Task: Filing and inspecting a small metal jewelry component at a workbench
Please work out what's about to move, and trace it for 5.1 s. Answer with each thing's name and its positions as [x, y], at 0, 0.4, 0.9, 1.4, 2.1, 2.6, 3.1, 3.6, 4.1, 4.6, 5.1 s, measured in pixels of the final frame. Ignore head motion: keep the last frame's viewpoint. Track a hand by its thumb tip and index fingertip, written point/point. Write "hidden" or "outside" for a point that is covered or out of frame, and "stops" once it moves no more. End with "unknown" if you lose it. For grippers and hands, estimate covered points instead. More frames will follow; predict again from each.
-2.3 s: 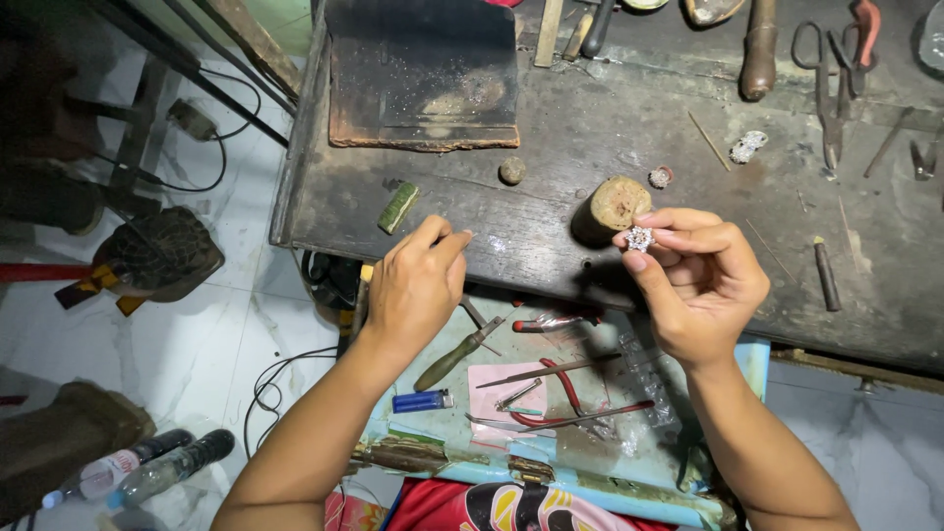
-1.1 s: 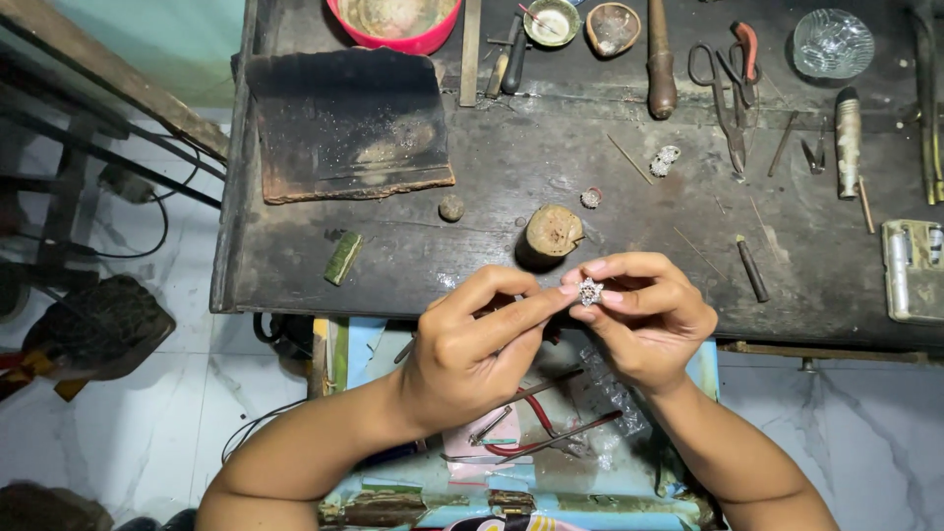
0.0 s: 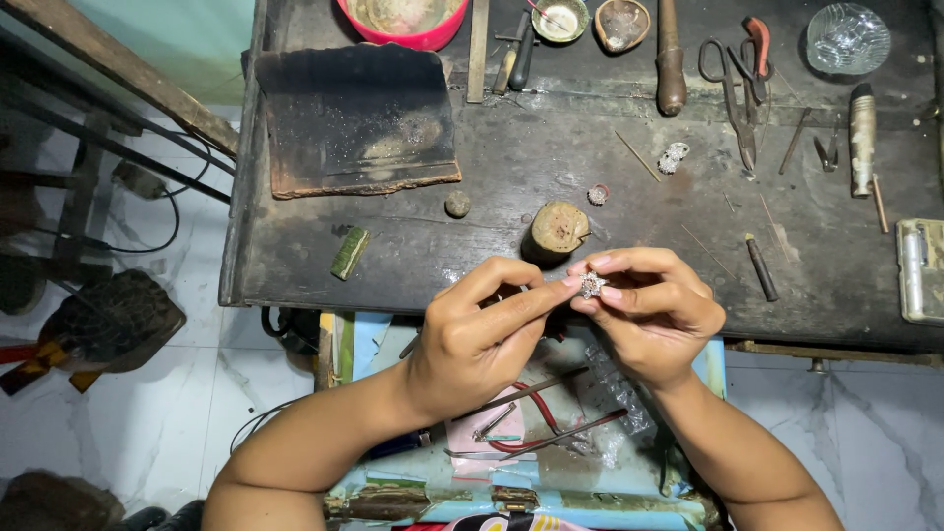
left hand: [543, 296]/[574, 290] [544, 297]/[574, 291] [543, 298]/[573, 296] [538, 304]/[570, 293] [544, 302]/[577, 288] [540, 306]/[566, 292] [539, 299]/[564, 292] [545, 301]/[564, 301] stops
right hand: [573, 302]/[602, 300] [576, 300]/[602, 302] [582, 297]/[596, 308] [574, 304]/[599, 305] [580, 304]/[607, 301] [569, 306]/[589, 282] [566, 305]/[589, 285] [568, 309]/[586, 293] stops

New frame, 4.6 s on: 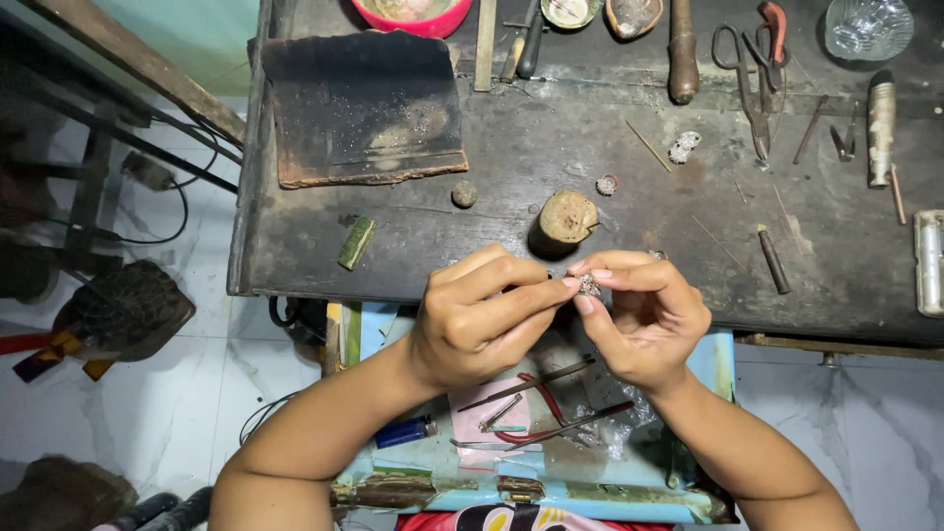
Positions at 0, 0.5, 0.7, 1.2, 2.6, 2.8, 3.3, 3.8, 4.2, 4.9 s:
small silver flower-shaped jewelry piece: [587, 285] [584, 285] [582, 282] [590, 263] [599, 244] [594, 247] [592, 249] [593, 245] [607, 243] [620, 258]
left hand: [559, 287]/[571, 294] [557, 289]/[566, 293] [555, 286]/[565, 290] [520, 257]/[532, 250] [430, 287]/[441, 269] [431, 287]/[441, 271] [432, 284]/[442, 270] [433, 287]/[443, 272] [437, 281]/[447, 272] [577, 269]/[606, 262]
right hand: [576, 296]/[596, 281] [571, 294]/[590, 281] [571, 294]/[590, 280] [583, 271]/[604, 260] [594, 254]/[620, 247] [592, 257]/[615, 249] [590, 258]/[612, 250] [591, 257]/[611, 239] [606, 257]/[625, 231] [617, 277]/[634, 249]

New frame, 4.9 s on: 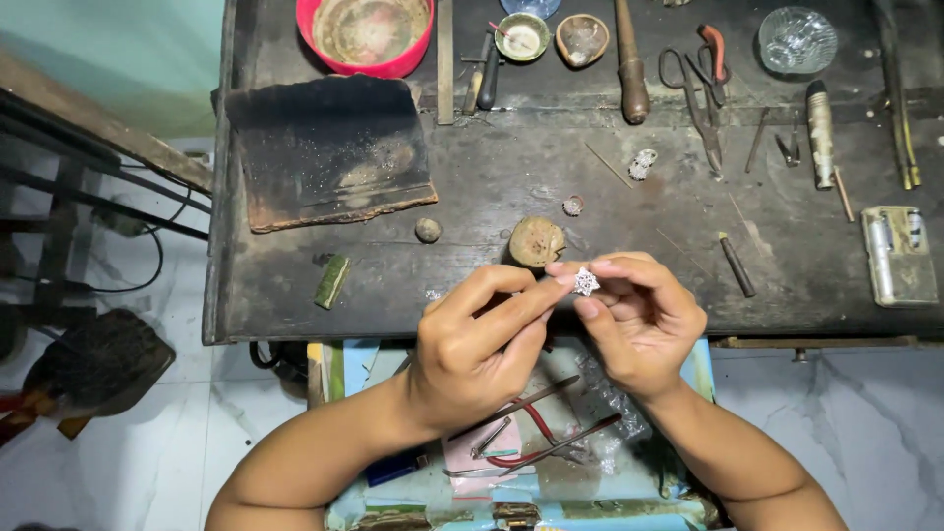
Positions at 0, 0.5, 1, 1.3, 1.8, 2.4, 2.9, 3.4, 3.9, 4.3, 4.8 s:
small silver flower-shaped jewelry piece: [586, 280] [577, 292] [574, 293] [572, 290] [570, 288] [570, 296] [572, 304] stops
left hand: [541, 298]/[567, 290] [528, 311]/[553, 304] [528, 313]/[555, 308] [522, 311]/[549, 303] [524, 307]/[552, 299] [527, 310]/[552, 307] [528, 314]/[560, 312] [531, 318]/[561, 318] [531, 318]/[561, 314] [539, 323]/[556, 314] [534, 316]/[557, 315]
right hand: [584, 299]/[598, 270] [569, 310]/[585, 282] [565, 308]/[582, 279] [563, 305]/[580, 276] [561, 301]/[580, 273] [564, 303]/[578, 286] [564, 309]/[578, 299] [563, 312]/[577, 306] [568, 310]/[579, 297] [576, 322]/[588, 297] [564, 322]/[580, 295]

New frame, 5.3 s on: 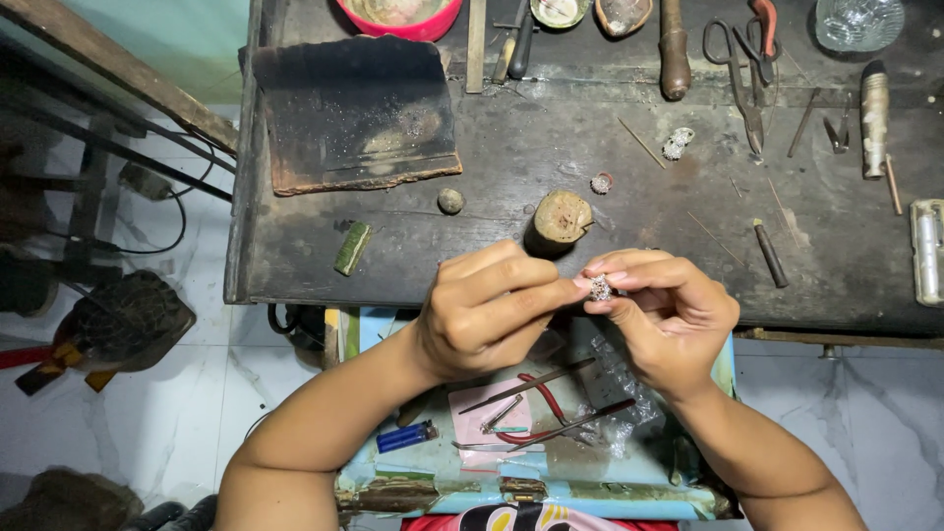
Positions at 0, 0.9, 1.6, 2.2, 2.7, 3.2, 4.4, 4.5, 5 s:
small silver flower-shaped jewelry piece: [599, 288] [589, 294] [615, 246] [620, 231] [611, 232] stops
small gray-brown wax ball: [450, 201] [450, 201] [449, 201] [448, 202] [447, 201] [425, 219] stops
left hand: [563, 287]/[586, 290] [563, 293]/[571, 291] [505, 262]/[516, 256] [427, 223]/[448, 202] [412, 240]/[442, 207] [423, 287]/[436, 271] stops
right hand: [596, 297]/[616, 287] [581, 306]/[603, 296] [601, 251]/[633, 245] [613, 242]/[643, 234] [604, 242]/[638, 237] [598, 244]/[629, 237] stops

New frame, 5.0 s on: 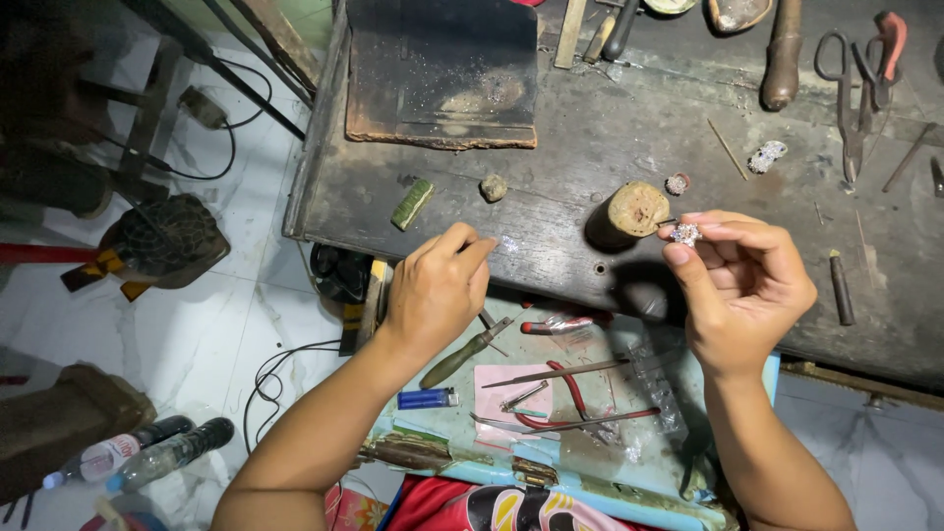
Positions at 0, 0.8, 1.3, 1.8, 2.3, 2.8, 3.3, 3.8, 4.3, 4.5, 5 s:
left hand: [476, 257]/[493, 244] [476, 257]/[492, 243] [474, 205]/[494, 195] [457, 227]/[488, 194] [471, 246]/[486, 234] [473, 241]/[482, 234] [465, 241]/[484, 226] [469, 241]/[482, 228] [467, 238]/[486, 221] [533, 236]/[560, 222] [642, 256]/[678, 240]
right hand: [674, 244]/[709, 240] [674, 245]/[708, 238] [670, 246]/[706, 241] [668, 243]/[703, 239] [667, 243]/[699, 238] [666, 243]/[703, 238] [665, 244]/[700, 236] [667, 245]/[697, 235] [696, 247]/[704, 224] [693, 254]/[713, 237] [683, 260]/[705, 244]

